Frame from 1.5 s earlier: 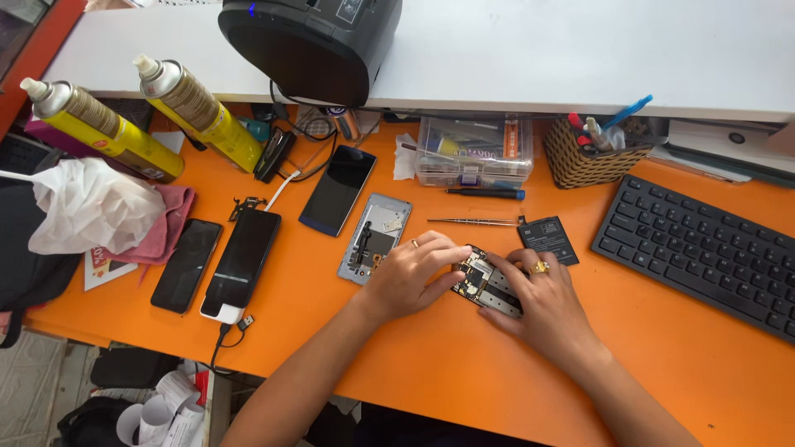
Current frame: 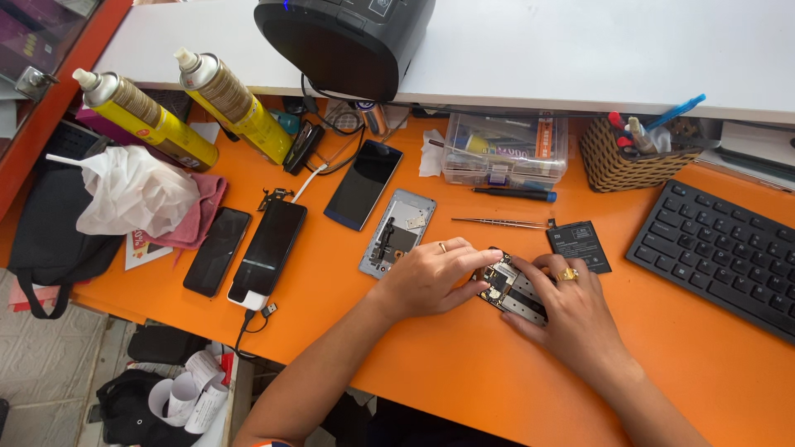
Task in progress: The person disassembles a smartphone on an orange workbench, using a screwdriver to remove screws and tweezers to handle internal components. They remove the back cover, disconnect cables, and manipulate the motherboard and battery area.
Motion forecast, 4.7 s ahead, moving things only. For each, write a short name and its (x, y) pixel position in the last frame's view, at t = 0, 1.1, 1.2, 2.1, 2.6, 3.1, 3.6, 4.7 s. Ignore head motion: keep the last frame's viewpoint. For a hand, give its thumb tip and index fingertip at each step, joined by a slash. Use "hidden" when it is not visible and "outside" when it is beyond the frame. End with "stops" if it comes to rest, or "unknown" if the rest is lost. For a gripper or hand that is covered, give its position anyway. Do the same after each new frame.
brass precision screwdriver: hidden (378, 180) (382, 183) (476, 249) (475, 248) (465, 243) (444, 221) (443, 224)
opened smartphone with exposed motherboard: (514, 291) (511, 290) (512, 290) (514, 289) (515, 288) (512, 286) (511, 288) (481, 287)
left hand: (485, 282)/(495, 255) (389, 187)/(388, 181) (392, 187)/(390, 180) (484, 268)/(482, 256) (483, 268)/(484, 257) (484, 259)/(480, 248) (455, 231)/(456, 219) (455, 237)/(457, 223)
right hand: (507, 315)/(515, 261) (508, 316)/(513, 263) (507, 315)/(514, 263) (507, 316)/(517, 260) (509, 313)/(514, 258) (511, 315)/(513, 261) (508, 312)/(506, 269) (478, 280)/(491, 286)

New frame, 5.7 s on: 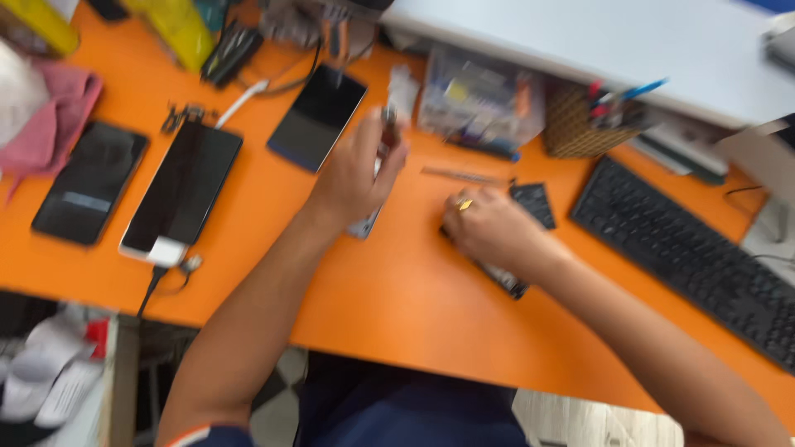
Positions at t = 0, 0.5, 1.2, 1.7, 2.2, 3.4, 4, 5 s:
left hand: (409, 142)/(402, 126) (376, 116)/(374, 117) (391, 124)/(388, 123) (469, 223)/(482, 203) (472, 224)/(486, 204) (482, 214)/(496, 206) (484, 215)/(479, 212) (479, 216)/(486, 212)
right hand: (459, 225)/(458, 223) (458, 222)/(465, 220) (457, 215)/(473, 223) (461, 223)/(470, 220) (462, 221)/(468, 219) (463, 227)/(471, 213) (459, 224)/(483, 217) (460, 226)/(474, 217)

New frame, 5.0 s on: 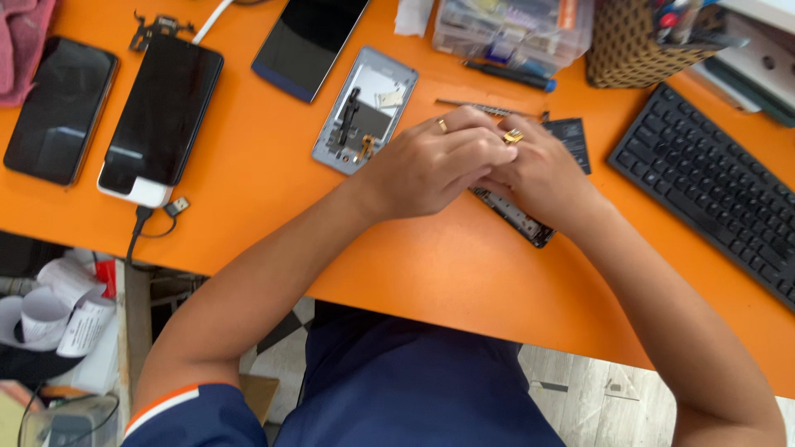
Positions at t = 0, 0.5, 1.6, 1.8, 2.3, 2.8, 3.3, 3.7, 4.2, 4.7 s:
brass precision screwdriver: hidden hidden (391, 69) (385, 69) (384, 52) (382, 34) (376, 39) (370, 42) (364, 47) (380, 55)
opened smartphone with exposed motherboard: (512, 211) (512, 211) (502, 207) (501, 206) (502, 206) (501, 195) stops
left hand: (494, 164)/(503, 159) (488, 163)/(506, 147) (374, 48)/(377, 64) (378, 43)/(379, 66) (393, 51)/(402, 50) (391, 38)/(391, 37) (350, 23)/(363, 35) (353, 21)/(364, 34) (376, 59)/(372, 59) (391, 72)/(381, 79)
right hand: (472, 177)/(489, 167) (472, 168)/(487, 165) (476, 165)/(472, 175) (467, 171)/(473, 175) (461, 169)/(472, 170) (442, 90)/(446, 99) (407, 64)/(414, 62) (412, 61)/(420, 72) (413, 62)/(415, 75) (410, 64)/(411, 80)

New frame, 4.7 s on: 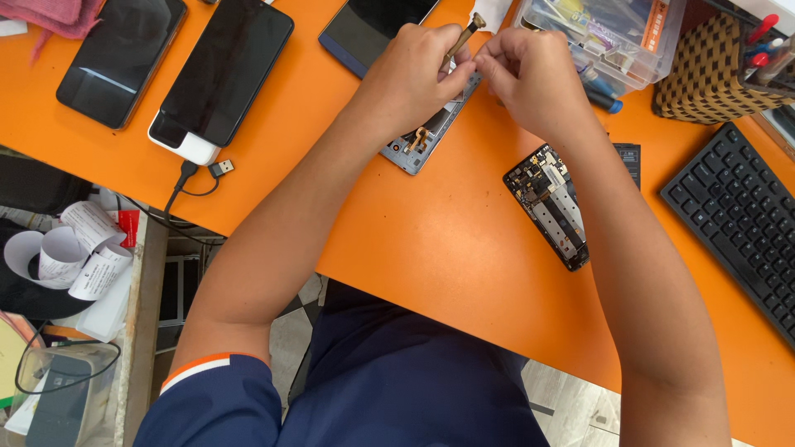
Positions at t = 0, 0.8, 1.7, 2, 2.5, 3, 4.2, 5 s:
brass precision screwdriver: (457, 46) (448, 47) (448, 43) (449, 39) (459, 43) (441, 30) (476, 47) (531, 165)
left hand: (465, 65)/(452, 71) (460, 62)/(452, 74) (469, 59)/(459, 71) (471, 56)/(460, 67) (475, 55)/(465, 63) (442, 48)/(433, 55) (485, 54)/(467, 67) (531, 172)/(534, 163)
right hand: (483, 60)/(481, 77) (472, 71)/(476, 77) (479, 67)/(487, 71) (480, 67)/(488, 70) (484, 59)/(488, 68) (483, 67)/(478, 69) (574, 205)/(585, 187) (643, 202)/(664, 181)

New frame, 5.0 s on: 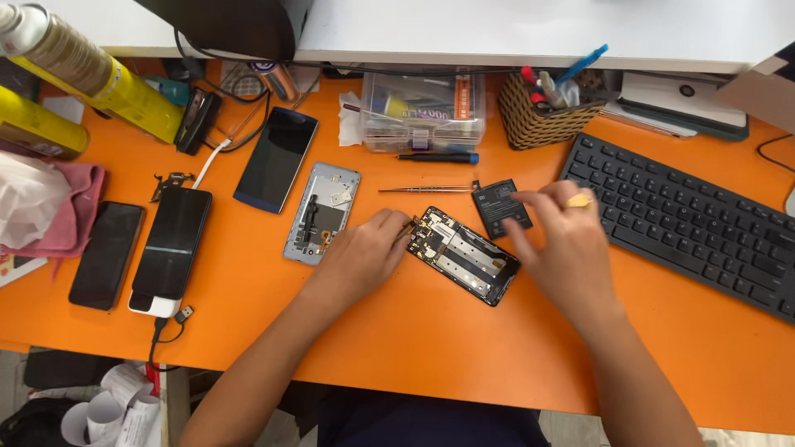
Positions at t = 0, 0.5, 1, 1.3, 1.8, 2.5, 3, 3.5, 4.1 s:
brass precision screwdriver: (407, 228) (390, 230) (391, 231) (391, 229) (397, 229) (380, 252) stops
dark green phone case: (686, 123) (686, 123) (622, 126) (626, 130) (791, 167) (491, 154) (450, 78) (454, 27) outside
black phone case with white back: (683, 96) (658, 86) (644, 103) (646, 107) outside (643, 226) (597, 217) (721, 201) outside
left hand: (405, 236)/(407, 226) (388, 242)/(385, 230) (388, 243)/(385, 233) (389, 242)/(387, 232) (401, 239)/(394, 227) (427, 145)/(428, 137) (380, 84)/(396, 78) (405, 49)/(419, 34) (615, 127)/(622, 129)
right hand: (512, 224)/(517, 203) (623, 127)/(653, 88) (610, 138)/(648, 75) (630, 138)/(647, 81) outside (732, 218)/(616, 183) (573, 205)/(558, 175) (727, 220)/(754, 211) outside

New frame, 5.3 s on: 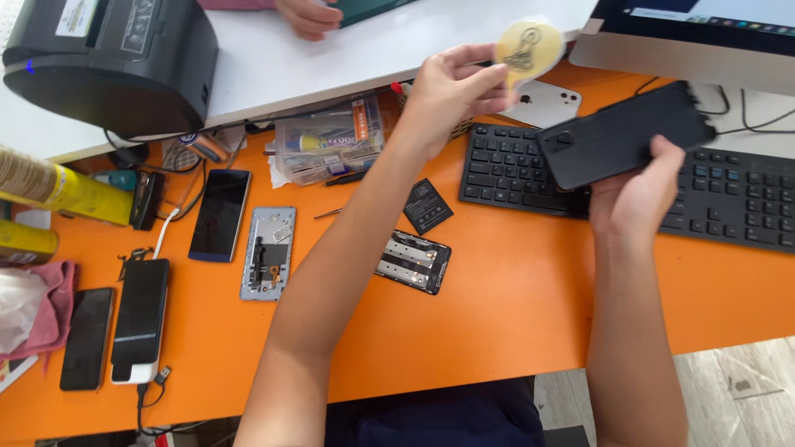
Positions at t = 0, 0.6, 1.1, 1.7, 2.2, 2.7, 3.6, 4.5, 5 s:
brass precision screwdriver: (322, 269) (322, 269) (322, 269) (335, 239) (284, 221) (279, 214) (278, 208) (308, 210) hidden
opened smartphone with exposed motherboard: (406, 261) (406, 261) (406, 261) (406, 261) (379, 250) (369, 247) stops
black phone case with white back: (625, 135) (591, 123) (570, 92) (446, 134) (473, 115) (497, 97) hidden hidden hidden
right hand: (656, 139)/(645, 117) (611, 121)/(625, 111) (595, 91)/(603, 84) (401, 249)/(395, 212) (365, 278)/(365, 227) (544, 122)/(512, 87) unknown

